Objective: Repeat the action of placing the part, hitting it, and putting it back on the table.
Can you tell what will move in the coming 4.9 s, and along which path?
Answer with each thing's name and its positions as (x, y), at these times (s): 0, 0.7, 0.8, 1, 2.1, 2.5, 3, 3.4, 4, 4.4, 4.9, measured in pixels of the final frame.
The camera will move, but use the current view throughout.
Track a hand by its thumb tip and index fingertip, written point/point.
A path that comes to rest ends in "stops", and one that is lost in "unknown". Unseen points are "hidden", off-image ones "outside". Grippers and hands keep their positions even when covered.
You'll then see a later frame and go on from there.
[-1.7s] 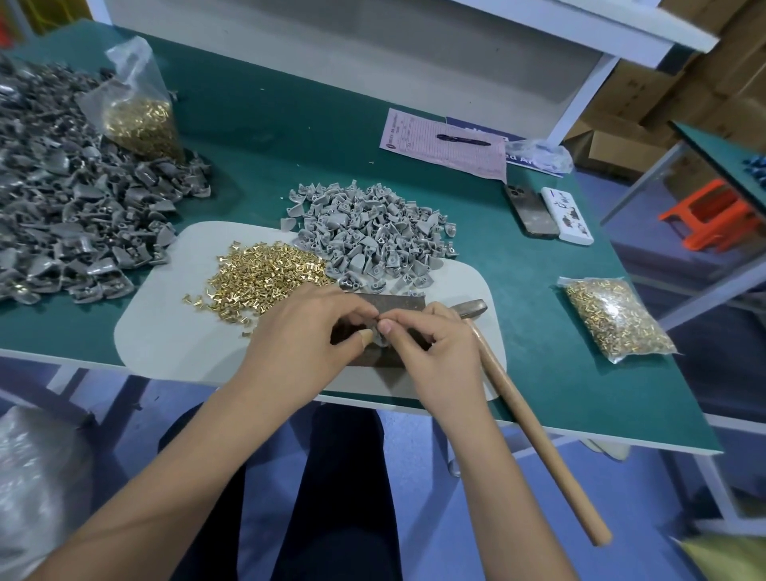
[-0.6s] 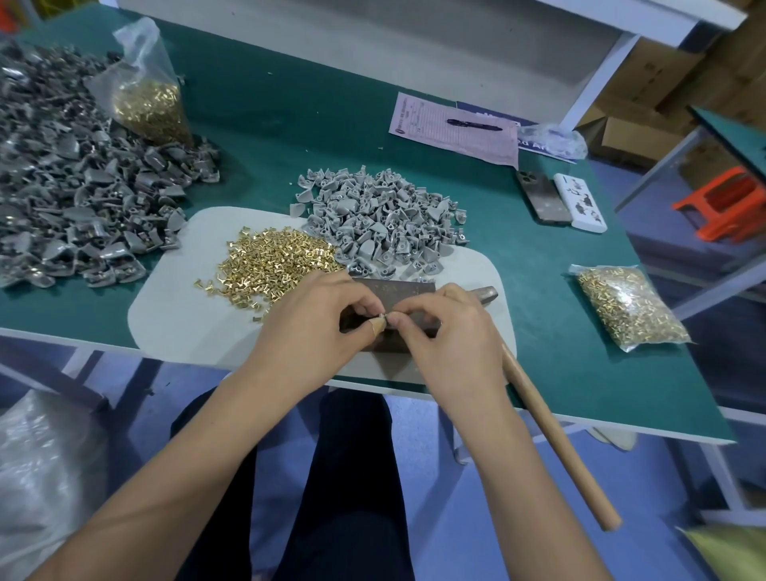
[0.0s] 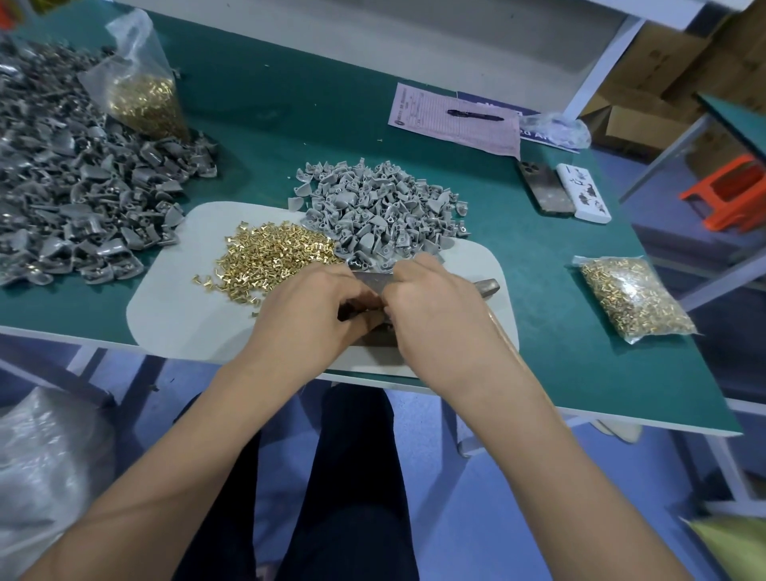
wooden-handled hammer: (503, 335) (490, 326) (488, 322) (504, 291) (434, 301) (472, 291) (495, 351) stops
small grey plastic part: (388, 314) (393, 314) (393, 314) (393, 315) (392, 314) (391, 315) (339, 305) (188, 280) (129, 255) hidden hidden
left hand: (382, 314)/(380, 310) (384, 309)/(378, 309) (384, 308)/(380, 308) (386, 309)/(379, 309) (384, 307)/(377, 304) (384, 308)/(377, 305) (326, 311)/(321, 311) (181, 283)/(177, 284) (120, 277)/(120, 265) (236, 297)/(237, 260) (254, 270)/(246, 251)
right hand: (395, 301)/(380, 294) (476, 324)/(494, 317) (488, 316)/(498, 320) (504, 286)/(488, 308) (441, 302)/(437, 310) (477, 302)/(470, 283) (384, 273)/(371, 262) (198, 274)/(187, 274) (144, 243)/(140, 244) (272, 254)/(271, 234) (292, 263)/(282, 257)

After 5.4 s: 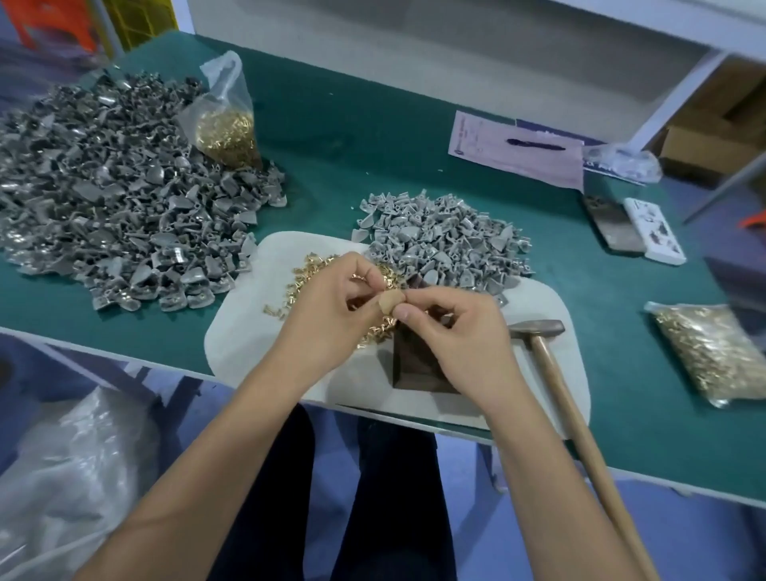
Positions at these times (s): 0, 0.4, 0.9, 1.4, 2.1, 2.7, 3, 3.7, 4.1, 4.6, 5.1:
small grey plastic part: hidden hidden hidden (512, 308) (460, 328) (455, 335) stops
left hand: (397, 293)/(379, 290) (463, 299)/(468, 291) (496, 304)/(513, 303) (504, 311)/(508, 311) (453, 318)/(462, 313) (445, 333)/(446, 327) (450, 336)/(451, 330) (451, 335)/(452, 329) (460, 337)/(456, 325) (448, 333)/(448, 329) (451, 326)/(446, 324)
right hand: (398, 309)/(390, 301) (539, 329)/(538, 322) (530, 338)/(529, 331) (524, 334)/(522, 325) (521, 331)/(520, 322) (463, 338)/(459, 332) stops

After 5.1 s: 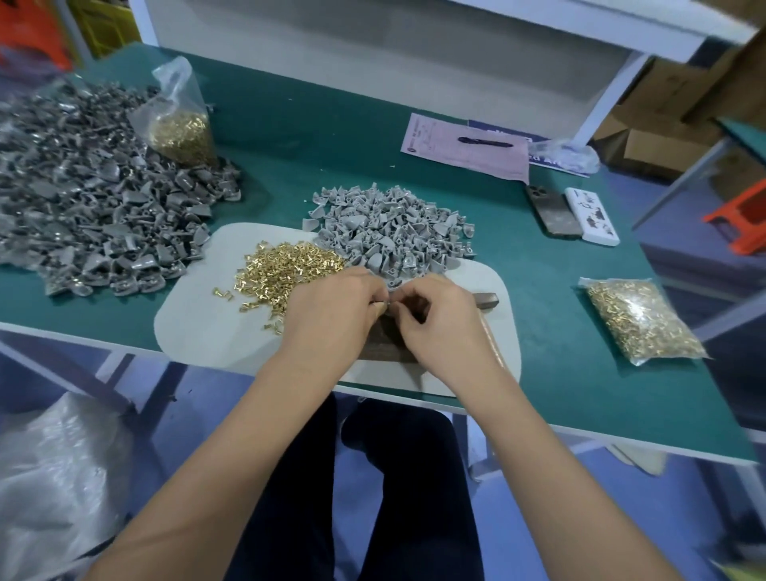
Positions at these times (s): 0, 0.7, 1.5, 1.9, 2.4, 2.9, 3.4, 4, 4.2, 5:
wooden-handled hammer: (492, 341) (492, 341) (478, 326) (492, 299) (455, 308) (435, 309) (425, 305) (439, 298) (432, 307) (435, 306)
small grey plastic part: (390, 304) (388, 304) (394, 311) (405, 319) stops
left hand: (384, 297)/(380, 295) (385, 297)/(383, 294) (389, 296)/(386, 298) (398, 307)/(394, 308) (402, 308)/(396, 308) (395, 315)/(393, 316) (396, 316)/(397, 312) (398, 310)/(392, 312) stops
right hand: (401, 307)/(393, 304) (394, 307)/(387, 309) (476, 333)/(491, 325) (504, 302)/(490, 318) (455, 316)/(452, 309) (444, 313)/(431, 302) (432, 316)/(427, 295) (445, 310)/(440, 292) (438, 316)/(433, 298) (441, 321)/(437, 299)

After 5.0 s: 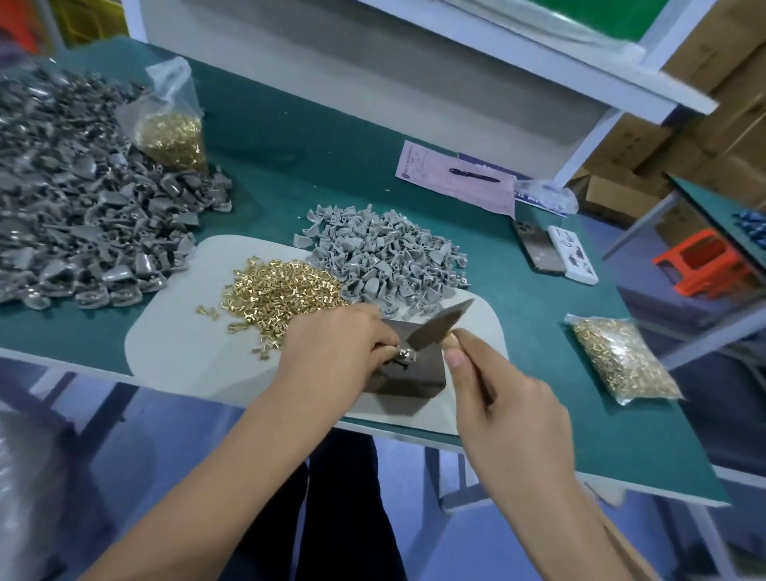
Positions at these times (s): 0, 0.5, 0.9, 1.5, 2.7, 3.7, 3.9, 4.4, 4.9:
wooden-handled hammer: (451, 343) (472, 336) (521, 446) (528, 426) stops
small grey plastic part: (406, 356) (406, 356) (357, 332) (141, 291) hidden hidden hidden hidden hidden
left hand: (403, 338)/(396, 338) (403, 343)/(399, 343) (340, 338)/(343, 333) (136, 304)/(135, 297) (272, 352)/(260, 355) (385, 310)/(389, 321) (362, 301)/(365, 297) (355, 297)/(356, 298) (381, 312)/(393, 304)
right hand: (456, 358)/(448, 334) (475, 343)/(469, 319) (432, 333)/(427, 313) (152, 291)/(148, 292) (366, 291)/(358, 291) (415, 330)/(415, 331) (410, 347)/(411, 350) (397, 348)/(398, 348) (419, 339)/(419, 340)

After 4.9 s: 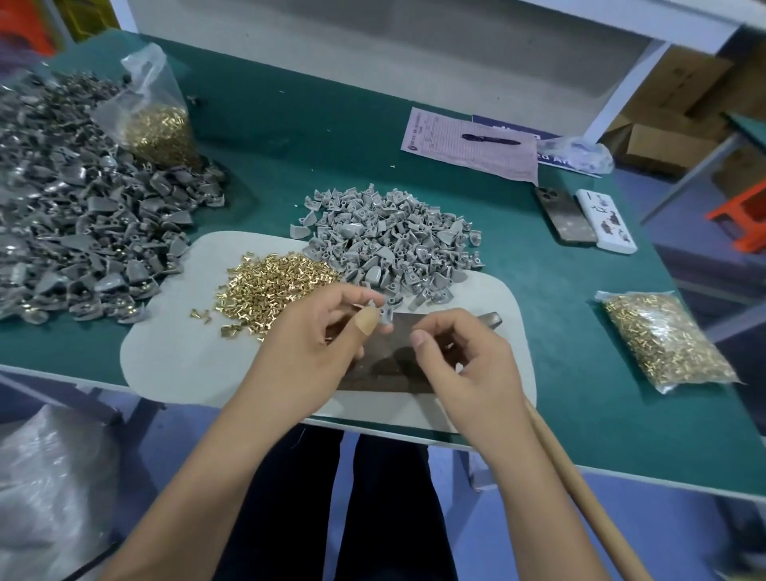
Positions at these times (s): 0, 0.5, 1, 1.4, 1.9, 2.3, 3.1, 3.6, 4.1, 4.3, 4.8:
wooden-handled hammer: (546, 436) (546, 436) (546, 436) (546, 436) (546, 436) (546, 436) (491, 359) (439, 357) (458, 327) (444, 331) (461, 333)
small grey plastic part: (384, 313) (381, 345) (377, 344) (376, 344) (377, 347) (376, 346) (387, 348) (387, 361) stops
left hand: (373, 310)/(385, 301) (375, 345)/(377, 339) (367, 348)/(375, 336) (374, 346)/(375, 332) (373, 344)/(373, 338) (375, 344)/(374, 338) (379, 343)/(376, 338) (385, 352)/(380, 345) stops
right hand: (418, 336)/(417, 339) (395, 346)/(390, 346) (385, 342)/(383, 346) (387, 338)/(382, 345) (388, 341)/(381, 344) (389, 344)/(379, 344) (489, 366)/(498, 345) (454, 360)/(436, 359) (465, 339)/(454, 323) (456, 341)/(446, 321) (470, 345)/(463, 318)

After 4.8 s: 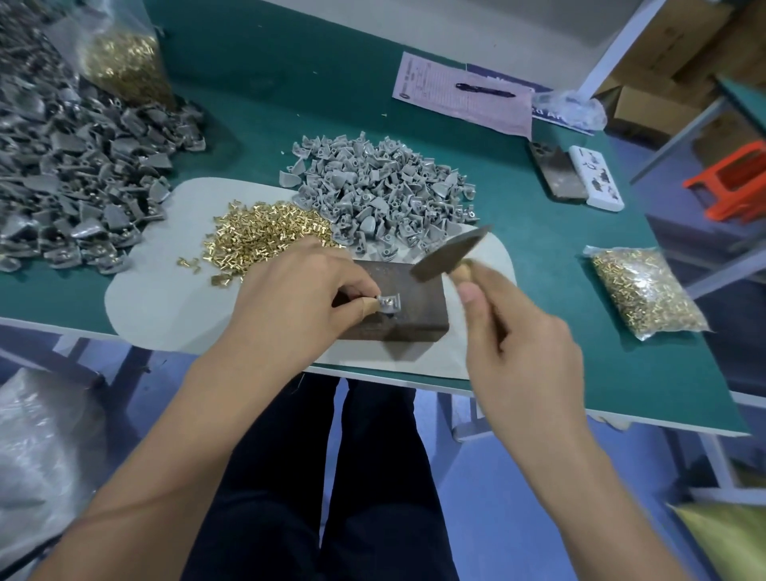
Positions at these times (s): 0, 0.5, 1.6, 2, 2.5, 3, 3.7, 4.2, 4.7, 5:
wooden-handled hammer: (462, 276) (548, 411) (511, 357) stops
small grey plastic part: (389, 304) (379, 294) (120, 254) stops
small grey plastic part: hidden hidden hidden hidden hidden hidden (358, 213) (396, 287) (386, 299) (379, 301)
left hand: (381, 298)/(376, 293) (367, 296)/(366, 293) (129, 257)/(107, 234) (261, 276)/(263, 270) (307, 230)/(312, 246) (345, 218)/(342, 203) (361, 220)/(366, 204) (385, 302)/(400, 277) (377, 305)/(381, 284) (377, 298)/(377, 291)
right hand: (472, 285)/(464, 261) (441, 282)/(434, 264) (242, 206)/(230, 201) (343, 239)/(333, 235) (353, 233)/(340, 222) (429, 242)/(426, 243) (426, 250)/(428, 248) (448, 276)/(444, 267) (418, 285)/(414, 276) (387, 293)/(380, 293)

